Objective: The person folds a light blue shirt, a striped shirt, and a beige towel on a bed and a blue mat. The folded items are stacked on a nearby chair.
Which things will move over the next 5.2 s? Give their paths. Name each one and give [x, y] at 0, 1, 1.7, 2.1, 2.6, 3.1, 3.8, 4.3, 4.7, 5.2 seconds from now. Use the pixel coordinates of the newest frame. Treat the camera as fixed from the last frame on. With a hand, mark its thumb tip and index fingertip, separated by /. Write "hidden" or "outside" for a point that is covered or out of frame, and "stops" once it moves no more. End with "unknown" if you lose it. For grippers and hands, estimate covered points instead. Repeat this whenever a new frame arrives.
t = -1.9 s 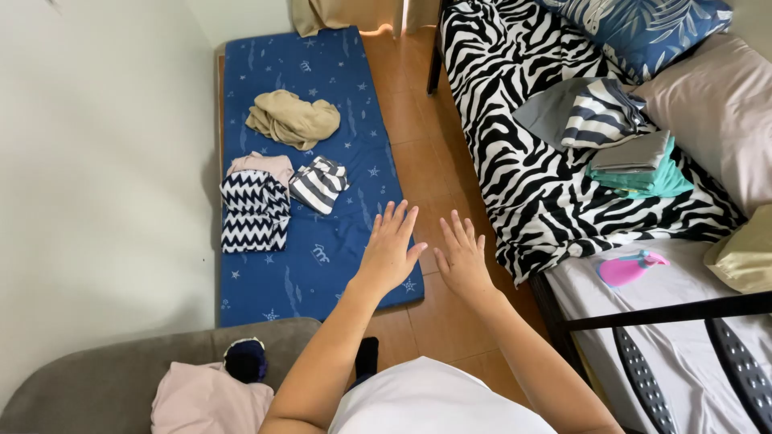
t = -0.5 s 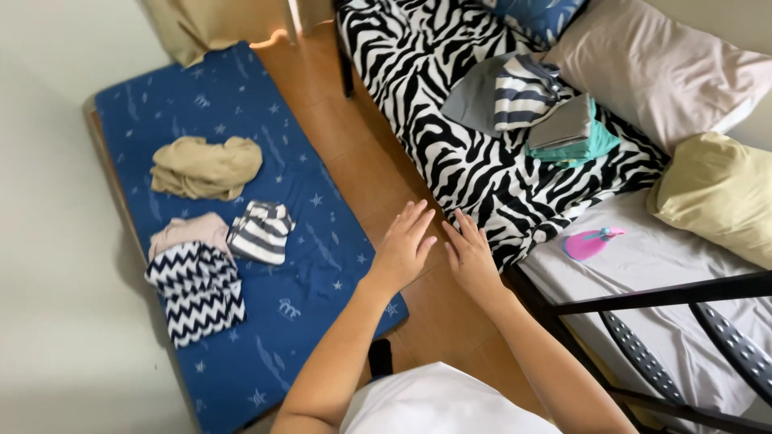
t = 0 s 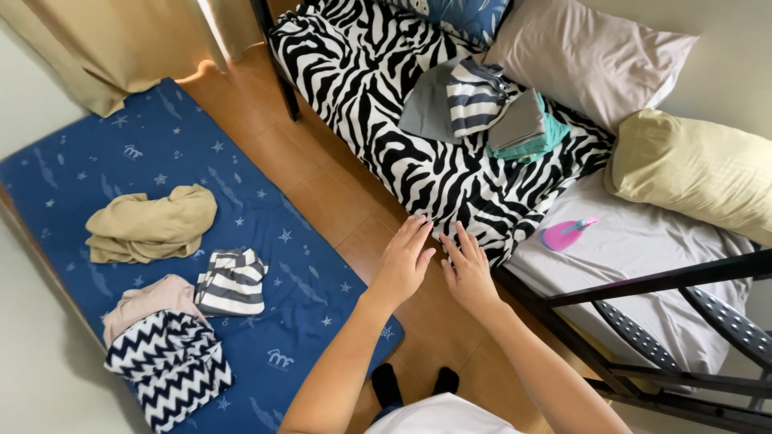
light gray folded cloth: [516, 122] [516, 122] [531, 111] [517, 123] [497, 140] [490, 168] [484, 162] [484, 162] hidden hidden
teal shirt with cartoon print: [526, 146] [526, 146] [526, 146] [526, 146] [526, 146] [526, 146] [538, 101] [515, 116] [488, 155] [482, 179]
left hand: [432, 249]/[429, 222] [492, 183]/[492, 171] [529, 133]/[526, 127] [530, 137]/[516, 127] [494, 156]/[503, 153] [483, 175]/[490, 172] [524, 131]/[521, 126] [508, 121]/[496, 123] [485, 170]/[488, 160] [487, 178]/[490, 168]
right hand: [444, 263]/[442, 235] [507, 191]/[512, 178] [539, 138]/[557, 133] [512, 156]/[513, 151] [544, 150]/[542, 154] [524, 183]/[527, 176] [532, 142]/[536, 145] [504, 153]/[505, 144] [517, 158]/[531, 149] [514, 174]/[525, 167]

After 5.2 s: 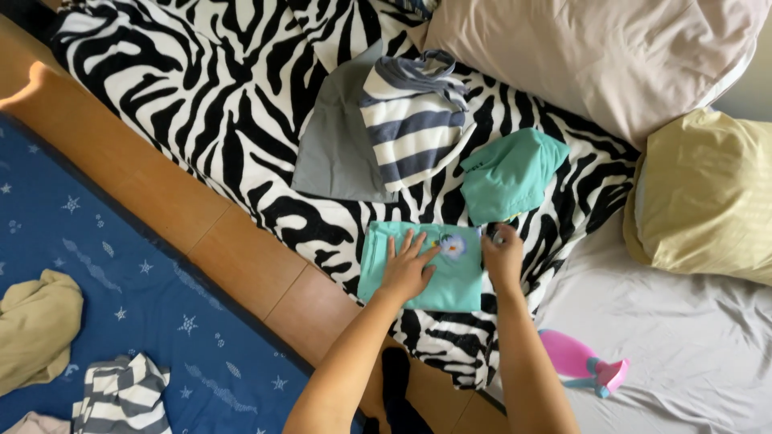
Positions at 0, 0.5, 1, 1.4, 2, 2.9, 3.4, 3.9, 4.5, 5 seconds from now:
teal shirt with cartoon print: [427, 266] [406, 288] [406, 288] [406, 288] [406, 288] hidden hidden hidden hidden hidden
teal shirt with black lettering: [514, 175] [506, 175] [435, 249] [393, 292] [404, 299] [395, 273] [395, 280] [399, 288] [280, 365] outside
left hand: [434, 269]/[439, 247] [451, 236]/[459, 225] [384, 214]/[360, 192] [359, 244]/[368, 243] [372, 259]/[373, 249] [363, 263]/[353, 242] [360, 284]/[342, 259] [363, 297]/[349, 267] [241, 391]/[253, 370] outside
right hand: [482, 238]/[500, 225] [508, 188]/[529, 189] [505, 244]/[516, 231] [423, 299]/[451, 253] [460, 299]/[461, 271] [432, 267]/[463, 250] [447, 295]/[459, 272] [438, 297]/[439, 285] [336, 347]/[338, 330] outside

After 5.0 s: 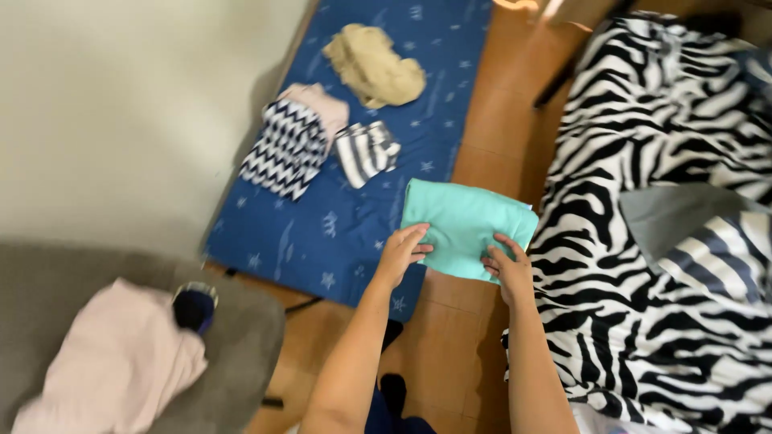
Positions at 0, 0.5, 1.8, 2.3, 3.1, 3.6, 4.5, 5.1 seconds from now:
teal shirt with black lettering: [467, 229] [296, 227] [194, 276] [203, 311] [203, 311] [203, 311] hidden hidden
navy and white striped shirt: [724, 257] [724, 257] [724, 257] [724, 257] [724, 257] [724, 257] [724, 257] [711, 242]
left hand: [421, 231]/[429, 227] [252, 256]/[264, 247] [193, 304]/[190, 302] [185, 272]/[184, 264] [347, 274]/[346, 247] [476, 243]/[483, 221] [631, 195]/[642, 185] [673, 239]/[671, 222]
right hand: [491, 250]/[494, 239] [326, 226]/[328, 216] [211, 252]/[204, 241] [214, 254]/[209, 236] [404, 266]/[416, 241] [518, 257]/[542, 240] [627, 239]/[625, 236] [652, 274]/[648, 287]

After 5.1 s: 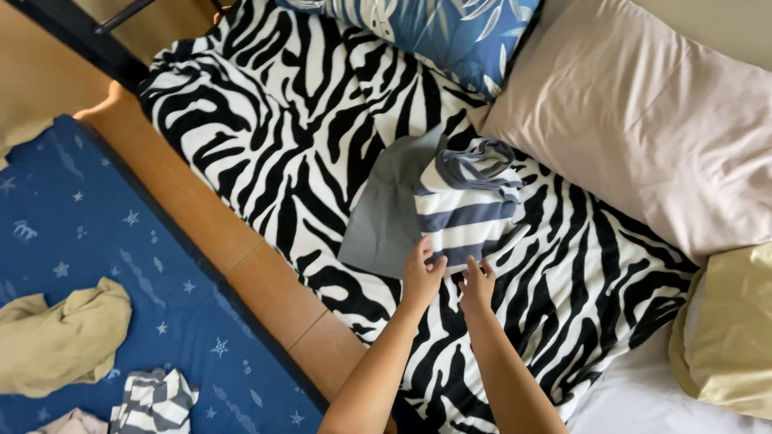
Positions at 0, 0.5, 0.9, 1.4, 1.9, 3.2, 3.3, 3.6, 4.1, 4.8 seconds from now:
navy and white striped shirt: [469, 206] [478, 209] [512, 268] [551, 344] [548, 313] [508, 331] [504, 332] [510, 344] [528, 353] [518, 344]
left hand: [444, 258]/[428, 236] [467, 246]/[456, 229] [489, 308]/[479, 284] [512, 395]/[541, 371] [501, 353]/[494, 332] [504, 338]/[492, 306] [494, 311]/[463, 283] [514, 330]/[510, 343] [517, 336]/[513, 323] [496, 347]/[485, 324]
right hand: [470, 259]/[480, 260] [507, 245]/[475, 243] [553, 291]/[539, 281] [578, 387]/[591, 386] [577, 328]/[580, 310] [526, 353]/[533, 341] [524, 363]/[532, 351] [525, 374]/[538, 363] [550, 340]/[556, 339] [534, 366]/[539, 348]

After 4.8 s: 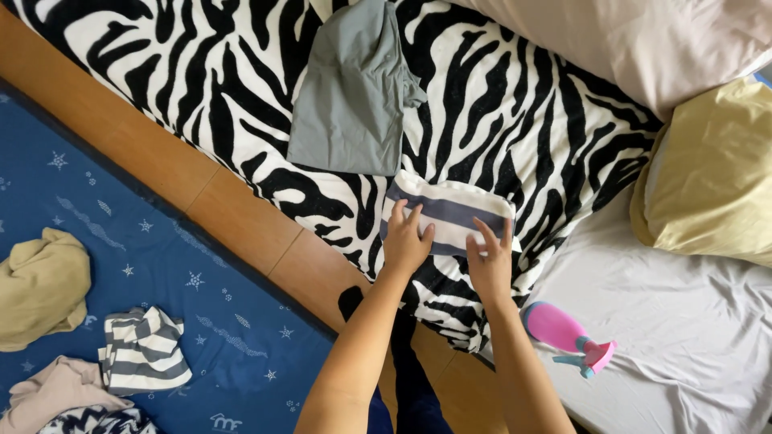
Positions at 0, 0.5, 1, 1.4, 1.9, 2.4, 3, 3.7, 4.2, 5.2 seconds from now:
navy and white striped shirt: [449, 217] [443, 212] [433, 238] [373, 295] outside outside outside outside outside outside
left hand: [432, 226]/[420, 206] [417, 218]/[413, 213] [396, 237]/[399, 237] [336, 320]/[337, 301] outside outside outside outside outside outside
right hand: [470, 237]/[475, 220] [473, 219]/[475, 210] [468, 237]/[468, 226] [408, 295]/[408, 278] [233, 429]/[238, 416] outside outside outside outside outside

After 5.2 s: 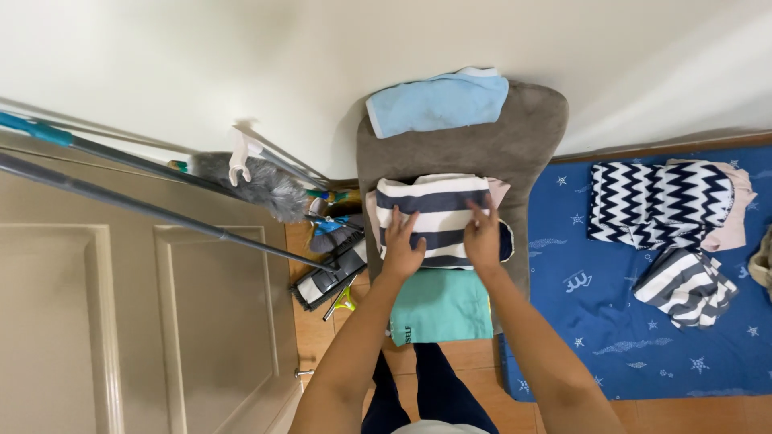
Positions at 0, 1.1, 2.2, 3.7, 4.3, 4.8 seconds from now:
navy and white striped shirt: [434, 221] [453, 201] [453, 201] hidden hidden hidden
left hand: [423, 240]/[419, 214] [548, 337]/[550, 335] outside outside outside outside
right hand: [474, 221]/[471, 201] [545, 331]/[545, 311] outside outside outside outside

